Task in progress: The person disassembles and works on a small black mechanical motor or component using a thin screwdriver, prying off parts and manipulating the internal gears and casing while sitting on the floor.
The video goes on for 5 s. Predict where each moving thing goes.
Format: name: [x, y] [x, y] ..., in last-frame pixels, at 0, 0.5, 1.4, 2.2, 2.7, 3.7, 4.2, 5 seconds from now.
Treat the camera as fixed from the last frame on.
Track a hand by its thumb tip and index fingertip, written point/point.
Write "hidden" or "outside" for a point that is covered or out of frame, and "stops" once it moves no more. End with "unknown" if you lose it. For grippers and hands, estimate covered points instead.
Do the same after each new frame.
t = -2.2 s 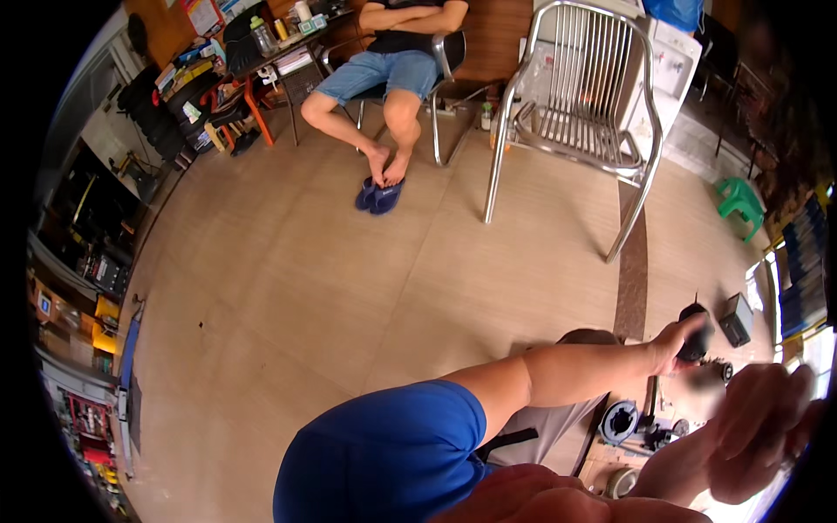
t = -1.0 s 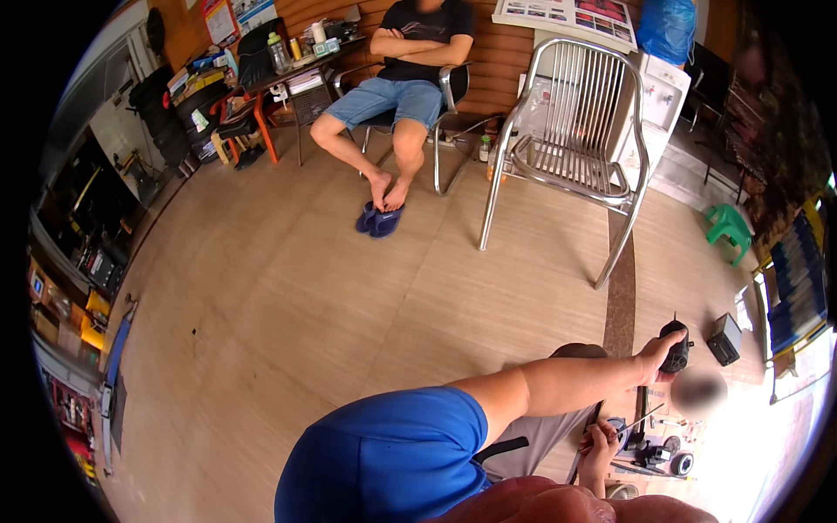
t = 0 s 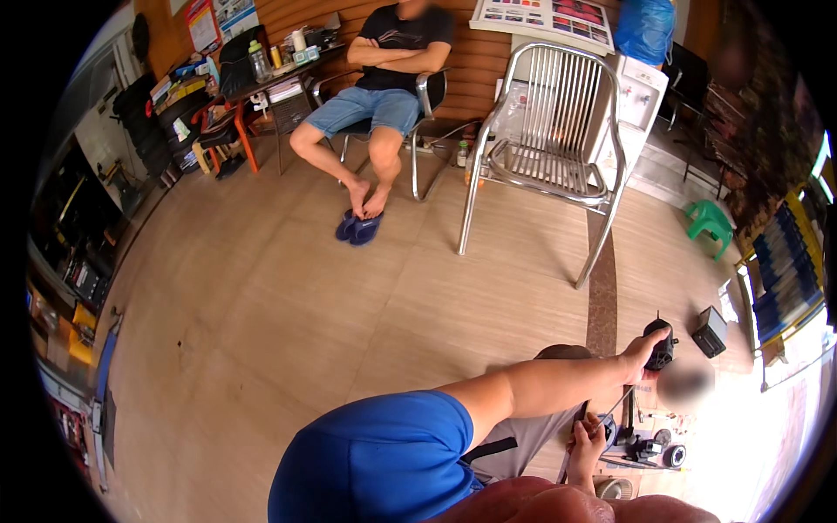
black cylindrical motor: [659, 344] [644, 325] [659, 322] [666, 319] [673, 327] [683, 332] [678, 332] [666, 336]
red-handled screwdriver: [602, 421] [608, 412] [617, 401] [623, 398] [627, 409] stops
left hand: [667, 325]/[667, 343] [647, 303]/[651, 318] [655, 298]/[666, 321] [658, 299]/[676, 319] [671, 313]/[681, 329] [679, 317]/[691, 329] [683, 328]/[681, 321] [675, 325]/[671, 328]
right hand: [579, 424]/[586, 415] [591, 421]/[599, 408] [607, 422]/[617, 402] [624, 424]/[619, 398] [631, 425]/[624, 401] [632, 410]/[618, 397] [623, 410]/[630, 401] [623, 418]/[632, 399]

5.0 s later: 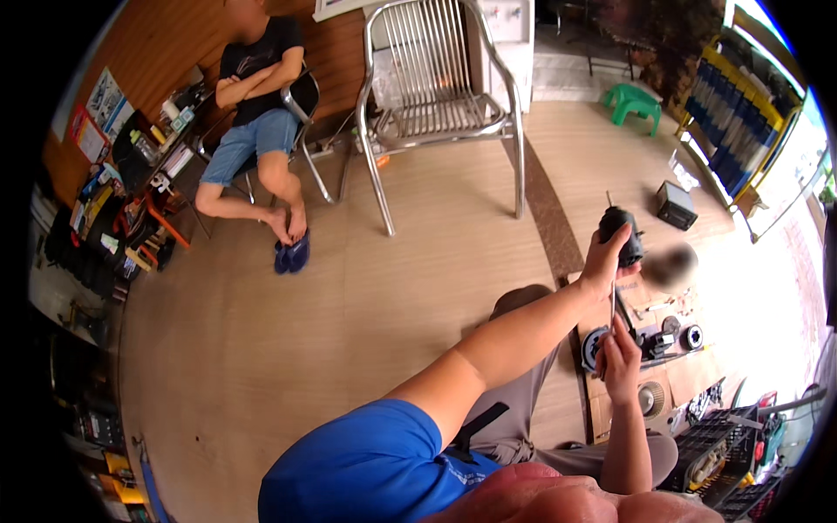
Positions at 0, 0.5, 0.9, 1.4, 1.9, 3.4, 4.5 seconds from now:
red-handled screwdriver: [612, 324] [613, 331] [610, 332] [608, 333] [612, 336] [610, 335] [606, 350]

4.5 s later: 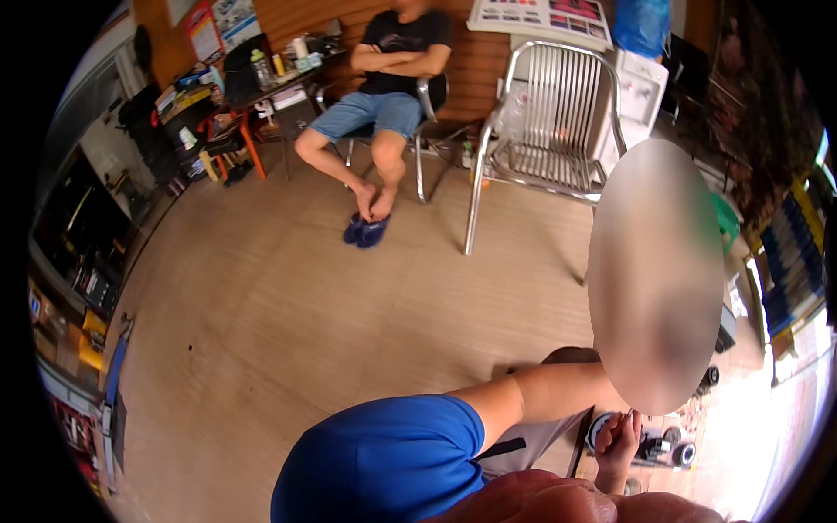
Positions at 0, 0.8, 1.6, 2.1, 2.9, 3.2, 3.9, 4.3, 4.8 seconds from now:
red-handled screwdriver: [624, 422] [631, 413] [639, 412] [635, 410] [640, 407] [638, 415] [639, 409] [639, 414] [640, 420]
right hand: [630, 416]/[640, 395] [634, 413]/[641, 390] [646, 416]/[642, 393] [633, 411]/[637, 396] [636, 411]/[641, 393] [647, 416]/[645, 391] [638, 411]/[628, 413] [646, 415]/[630, 415] [645, 416]/[630, 424]

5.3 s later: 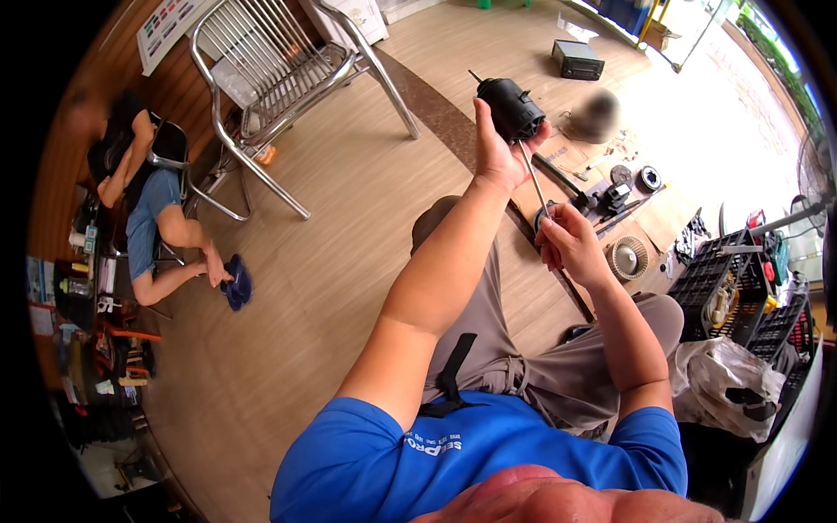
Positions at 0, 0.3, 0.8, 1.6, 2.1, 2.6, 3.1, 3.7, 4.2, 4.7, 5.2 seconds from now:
black cylindrical motor: [510, 110] [505, 108] [505, 105] [508, 102] [529, 101] [535, 107] [528, 111] [523, 113] [547, 112] [534, 114] [537, 115]
red-handled screwdriver: [544, 207] [540, 208] [543, 209] [546, 207] [561, 212] [550, 204] [544, 213] [539, 217] [554, 218] [548, 213] [551, 219]
left hand: [470, 97]/[513, 95] [456, 100]/[505, 91] [453, 99]/[505, 89] [454, 98]/[511, 85] [481, 95]/[534, 89] [492, 96]/[543, 89] [486, 100]/[538, 93] [487, 103]/[530, 99] [507, 98]/[546, 96] [498, 100]/[536, 94] [498, 100]/[537, 101]
right hand: [545, 217]/[544, 222] [546, 217]/[539, 227] [552, 216]/[538, 226] [561, 212]/[542, 224] [570, 212]/[556, 215] [558, 199]/[547, 210] [549, 204]/[542, 216] [542, 206]/[534, 216] [554, 208]/[546, 217] stops

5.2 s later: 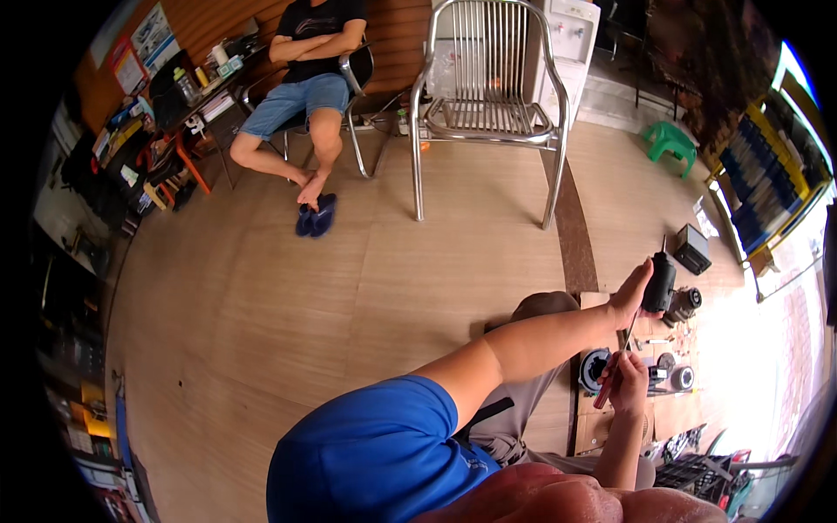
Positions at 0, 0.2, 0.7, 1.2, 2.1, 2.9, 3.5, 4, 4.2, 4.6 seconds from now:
black cylindrical motor: [659, 284] [663, 287] [661, 284] [659, 291] [659, 292] [659, 301] [656, 302] [656, 305] [652, 302] [664, 312]
red-handled screwdriver: [620, 360] [621, 361] [627, 359] [629, 362] [623, 366] [634, 356] [638, 350] [642, 351] [639, 342] [629, 386]
left hand: [646, 257]/[664, 273] [650, 261]/[666, 275] [649, 261]/[659, 271] [653, 269]/[655, 276] [648, 265]/[665, 289] [662, 284]/[662, 288] [663, 290]/[659, 295] [663, 293]/[659, 298] [659, 290]/[657, 295] [675, 315]/[660, 299]
right hand: [624, 351]/[616, 358] [623, 353]/[616, 362] [630, 350]/[622, 351] [629, 351]/[625, 346] [626, 344]/[623, 352] [636, 344]/[633, 349] [639, 343]/[637, 343] [637, 346]/[642, 347] [636, 342]/[639, 345] [644, 352]/[641, 351]

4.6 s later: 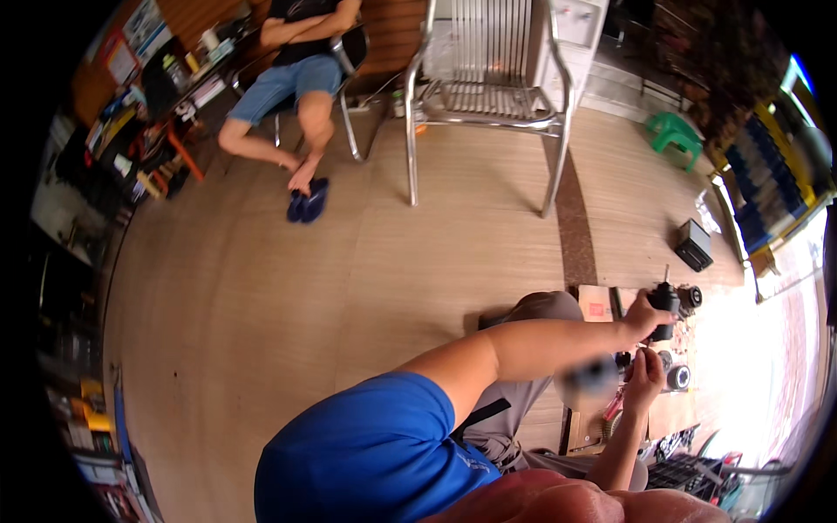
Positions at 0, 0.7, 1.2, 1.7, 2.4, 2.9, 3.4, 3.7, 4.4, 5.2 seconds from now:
black cylindrical motor: [663, 311] [657, 303] [657, 307] [655, 306] [655, 315] [655, 318] [644, 312] [655, 319] [652, 310] [653, 310]
red-handled screwdriver: [625, 386] [620, 383] [617, 385] [618, 383] [616, 391] [615, 398] [605, 392] [609, 396] [608, 386] [610, 386]
left hand: [675, 316]/[659, 297] [665, 313]/[646, 293] [667, 317]/[647, 298] [662, 315]/[644, 296] [664, 327]/[645, 301] [662, 333]/[647, 315] [653, 320]/[649, 318] [662, 332]/[645, 306] [660, 323]/[642, 299] [661, 324]/[643, 298]
right hand: [641, 352]/[638, 350] [637, 344]/[632, 342] [636, 346]/[630, 347] [639, 343]/[632, 337] [644, 343]/[632, 357] [641, 349]/[630, 355] [630, 341]/[619, 349] [640, 346]/[629, 354] [638, 338]/[627, 344] [639, 338]/[628, 345]

